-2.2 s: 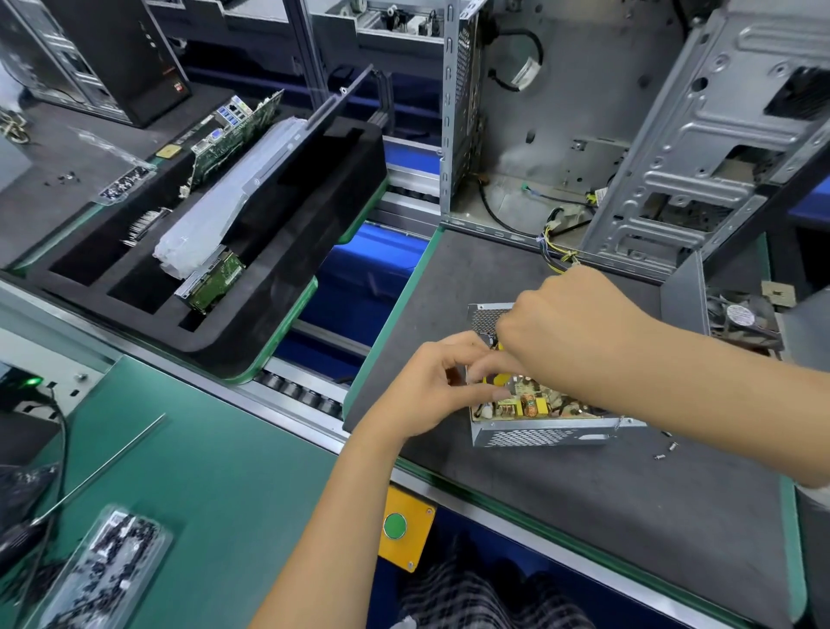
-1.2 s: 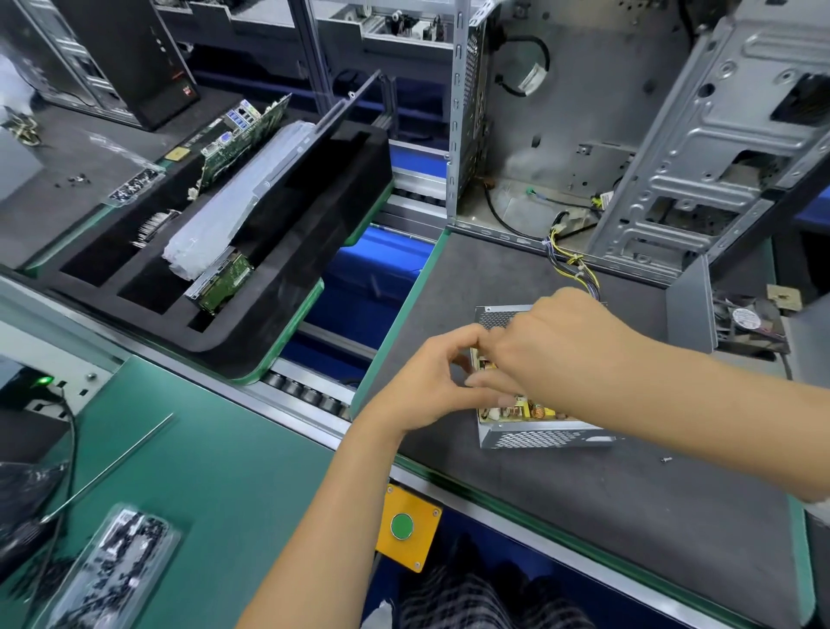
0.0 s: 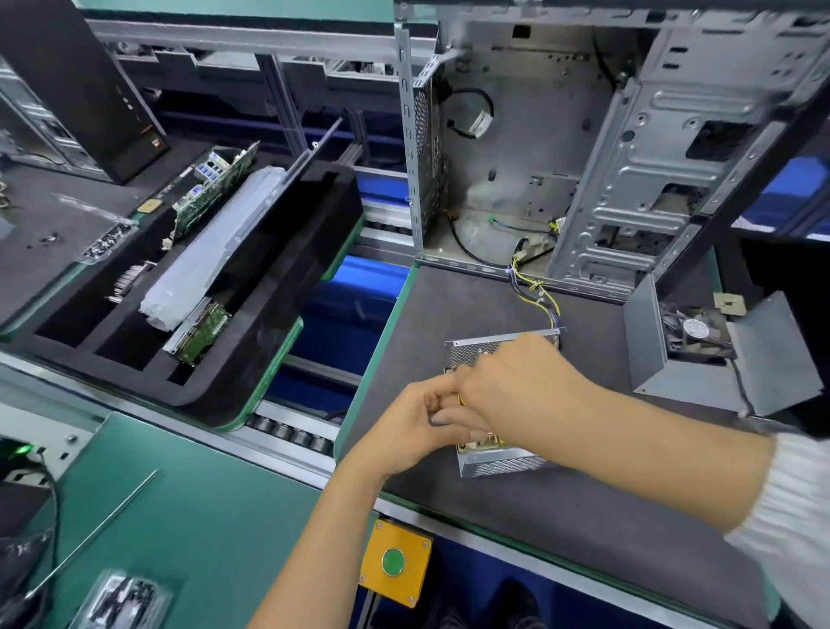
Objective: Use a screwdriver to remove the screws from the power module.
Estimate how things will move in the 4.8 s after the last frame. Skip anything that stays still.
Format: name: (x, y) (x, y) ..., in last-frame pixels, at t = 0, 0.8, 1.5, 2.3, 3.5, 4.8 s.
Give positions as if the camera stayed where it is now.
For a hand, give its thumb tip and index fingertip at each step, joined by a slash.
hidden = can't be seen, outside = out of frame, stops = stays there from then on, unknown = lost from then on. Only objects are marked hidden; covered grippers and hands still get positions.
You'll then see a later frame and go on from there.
left hand: (485, 436)/(494, 403) (480, 420)/(501, 405) (471, 428)/(480, 407) (467, 445)/(461, 439) (464, 444)/(460, 438) (480, 430)/(481, 403)
right hand: (431, 404)/(462, 382) (485, 397)/(458, 376) (471, 422)/(450, 400) (486, 393)/(471, 388) (462, 403)/(455, 379) (463, 389)/(456, 371)

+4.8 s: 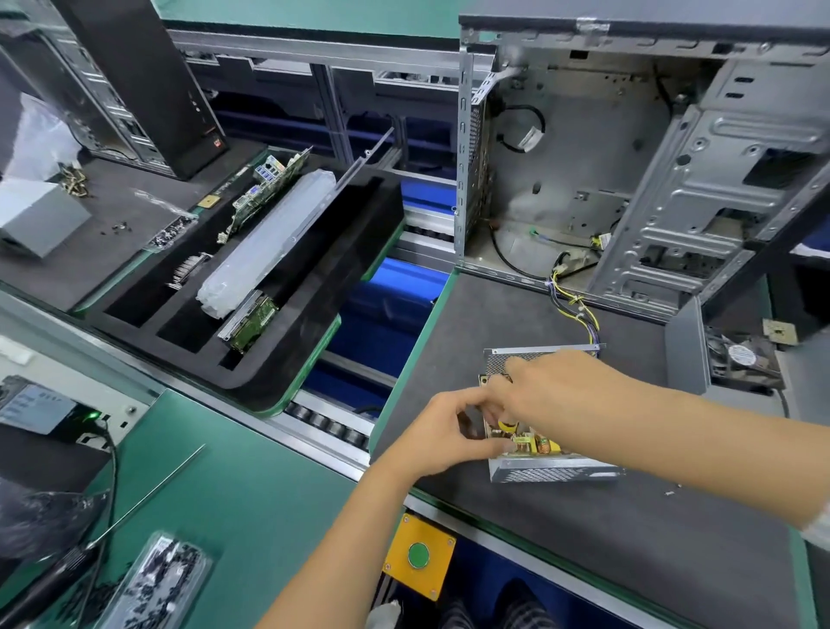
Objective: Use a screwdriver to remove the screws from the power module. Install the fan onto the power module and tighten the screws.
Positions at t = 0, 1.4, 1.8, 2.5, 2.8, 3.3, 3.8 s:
yellow-handled screwdriver: (507, 427) (519, 421) (645, 385) (728, 445) (721, 439) (773, 400) (730, 384)
open power module with circuit board and wires: (542, 434) (546, 436) (561, 418) stops
left hand: (514, 438)/(517, 412) (523, 434)/(540, 416) (616, 395)/(626, 363) (634, 385)/(650, 386) (639, 389)/(657, 392) (727, 372)/(734, 424) (666, 348)/(680, 361)
right hand: (501, 397)/(495, 380) (503, 382)/(521, 387) (618, 382)/(642, 363) (708, 452)/(732, 464) (700, 439)/(727, 453) (727, 389)/(737, 412) (705, 389)/(694, 362)

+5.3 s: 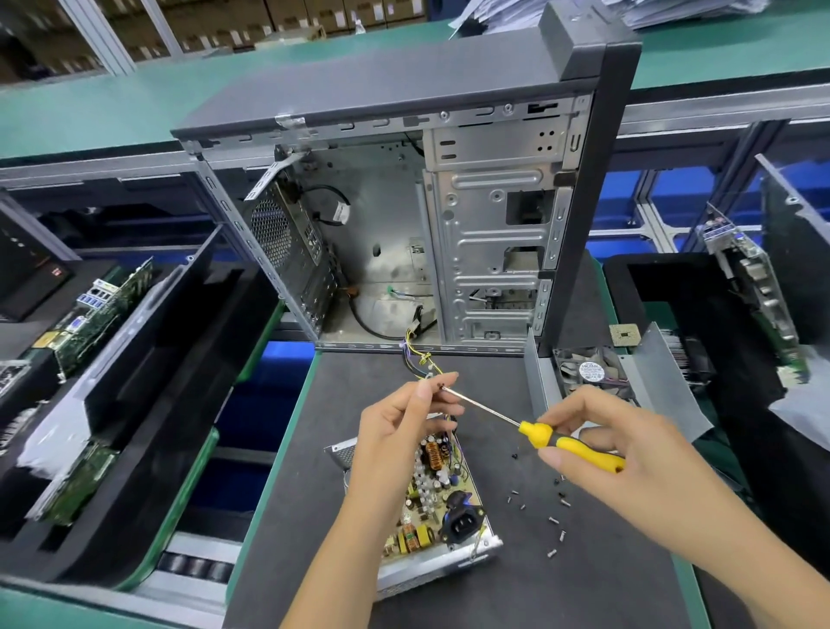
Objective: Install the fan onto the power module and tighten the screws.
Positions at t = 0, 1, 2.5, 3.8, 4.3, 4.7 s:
yellow-handled screwdriver: (538, 434) (597, 441) (541, 441) (493, 422) (490, 422) (463, 436)
left hand: (428, 382)/(456, 382) (466, 414)/(482, 414) (407, 417)/(399, 456) (425, 429)/(403, 464) (423, 425)/(404, 458) (422, 430)/(398, 465)
right hand: (542, 455)/(541, 434) (599, 462)/(597, 436) (538, 447)/(533, 447) (483, 423)/(481, 425) (481, 421)/(481, 423) (460, 409)/(474, 408)

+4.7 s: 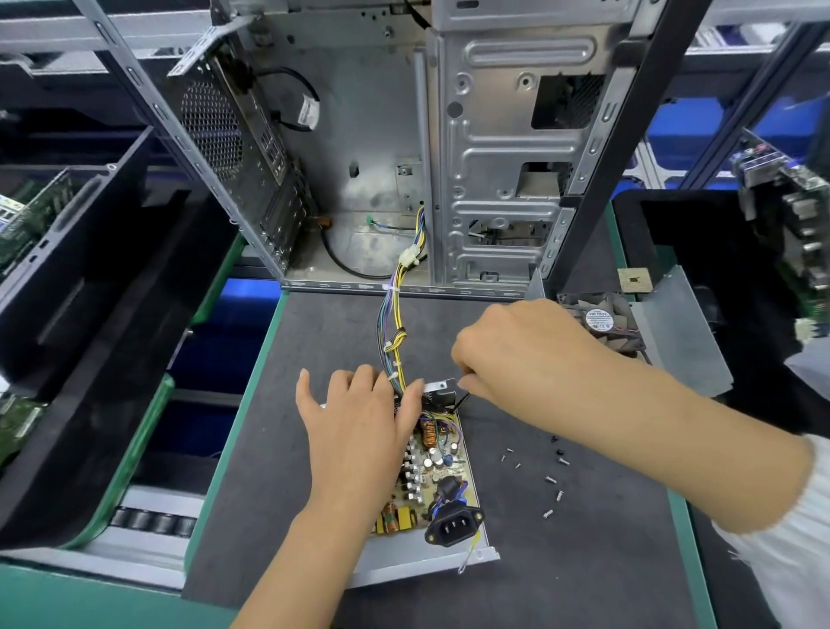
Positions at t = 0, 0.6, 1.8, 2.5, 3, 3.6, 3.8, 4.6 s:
yellow-handled screwdriver: (463, 397) (470, 375) hidden (534, 384) (517, 408) (502, 404) (470, 397) (489, 403)
left hand: (410, 386)/(381, 423) (411, 383)/(386, 420) (487, 397)/(470, 368) (433, 416)/(414, 399) (429, 411)/(398, 409) stops
right hand: (459, 365)/(479, 364) (473, 352)/(464, 334) (418, 344)/(475, 358) (545, 387)/(554, 374) (532, 413)/(523, 405) (503, 402)/(522, 394) (491, 397)/(522, 373) (558, 399)/(511, 384)

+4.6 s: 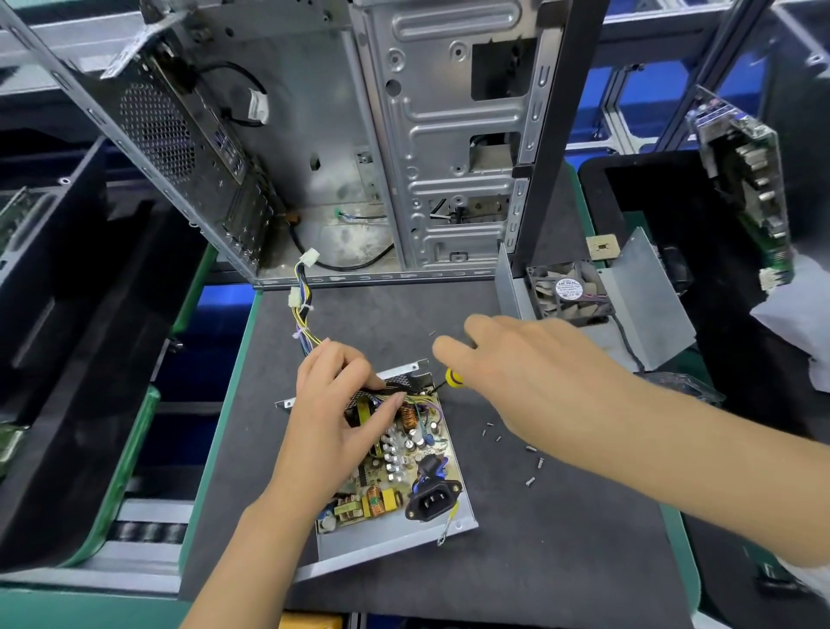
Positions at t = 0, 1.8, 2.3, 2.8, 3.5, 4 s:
left hand: (398, 395)/(371, 396) (422, 398)/(392, 374) (427, 400)/(389, 374) (428, 400)/(390, 378) (429, 401)/(390, 384) (429, 401)/(391, 374)

